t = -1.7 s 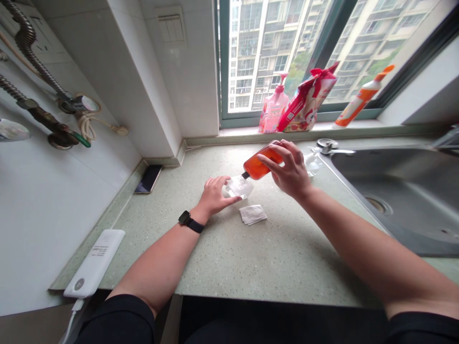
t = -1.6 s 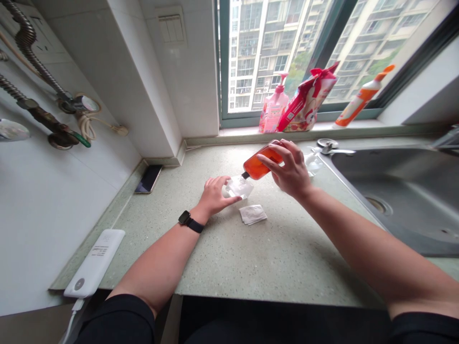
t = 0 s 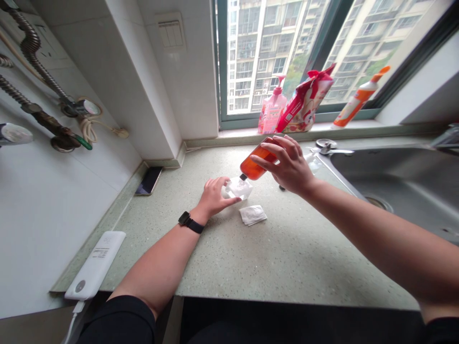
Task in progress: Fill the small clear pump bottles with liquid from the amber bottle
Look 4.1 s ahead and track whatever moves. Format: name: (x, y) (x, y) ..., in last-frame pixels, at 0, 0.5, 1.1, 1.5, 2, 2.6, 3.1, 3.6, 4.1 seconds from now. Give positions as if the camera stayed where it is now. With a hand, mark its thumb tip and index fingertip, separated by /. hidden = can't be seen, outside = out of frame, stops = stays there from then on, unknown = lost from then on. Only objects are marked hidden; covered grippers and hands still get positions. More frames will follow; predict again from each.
amber bottle: (258, 161) (256, 160) (258, 163) (262, 168) (266, 170) (287, 158) (278, 165) stops
right hand: (267, 164)/(251, 158) (264, 164)/(250, 156) (271, 165)/(251, 156) (274, 175)/(257, 159) (269, 177)/(264, 159) (277, 170)/(286, 159) (271, 175)/(280, 166) (274, 173)/(282, 161) (304, 188)/(303, 180)

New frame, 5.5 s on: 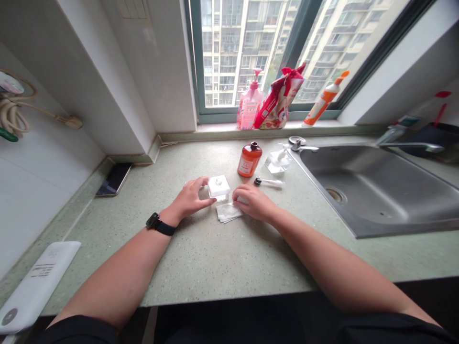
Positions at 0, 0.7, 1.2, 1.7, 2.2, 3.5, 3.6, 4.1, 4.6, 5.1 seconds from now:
folded white tissue: (229, 212) (236, 196) (243, 173) (221, 181) (219, 183) (218, 185) (219, 183) (220, 182) (225, 181) (227, 182)
right hand: (234, 203)/(233, 204) (243, 190)/(243, 188) (249, 176)/(243, 169) (228, 191)/(219, 186) (228, 189)/(220, 188) (228, 185)/(221, 189) (230, 184)/(222, 187) (231, 186)/(223, 185) stops

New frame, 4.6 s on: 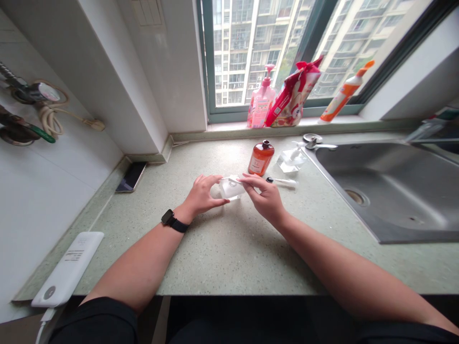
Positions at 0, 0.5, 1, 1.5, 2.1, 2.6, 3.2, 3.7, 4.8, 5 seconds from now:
folded white tissue: (236, 180) (239, 180) (249, 190) (239, 208) stops
white pump head with tube: (285, 183) (285, 183) (285, 183) (285, 183) (287, 182) (288, 182) (292, 176) (264, 148) (238, 165) (233, 168)
right hand: (243, 184)/(236, 183) (244, 184)/(237, 184) (255, 184)/(249, 186) (242, 201)/(240, 200) (269, 176)/(269, 181) (289, 185)/(288, 179) (286, 181)/(288, 177) (266, 156)/(262, 148) (235, 170)/(236, 167) (230, 174)/(229, 171)

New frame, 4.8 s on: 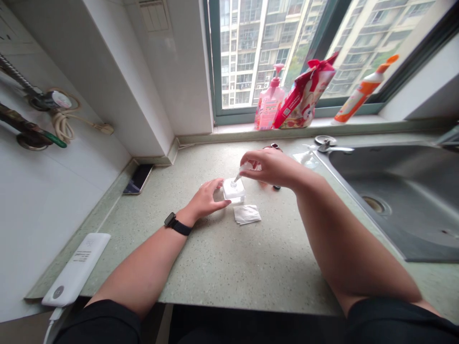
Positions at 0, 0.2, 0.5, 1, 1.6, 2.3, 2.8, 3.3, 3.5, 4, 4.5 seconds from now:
white pump head with tube: (243, 171) (239, 174) (234, 177) (234, 179) (233, 180) (234, 179) (235, 177) (235, 177) (235, 176) (236, 174) (234, 178)
right hand: (240, 174)/(241, 171) (236, 179)/(234, 176) (235, 183)/(226, 176) (237, 184)/(228, 183) (235, 184)/(226, 183) (237, 190)/(228, 171) (233, 167)/(229, 172) (233, 168)/(228, 169) (233, 168)/(228, 166) (233, 166)/(230, 165) (231, 169)/(226, 169)

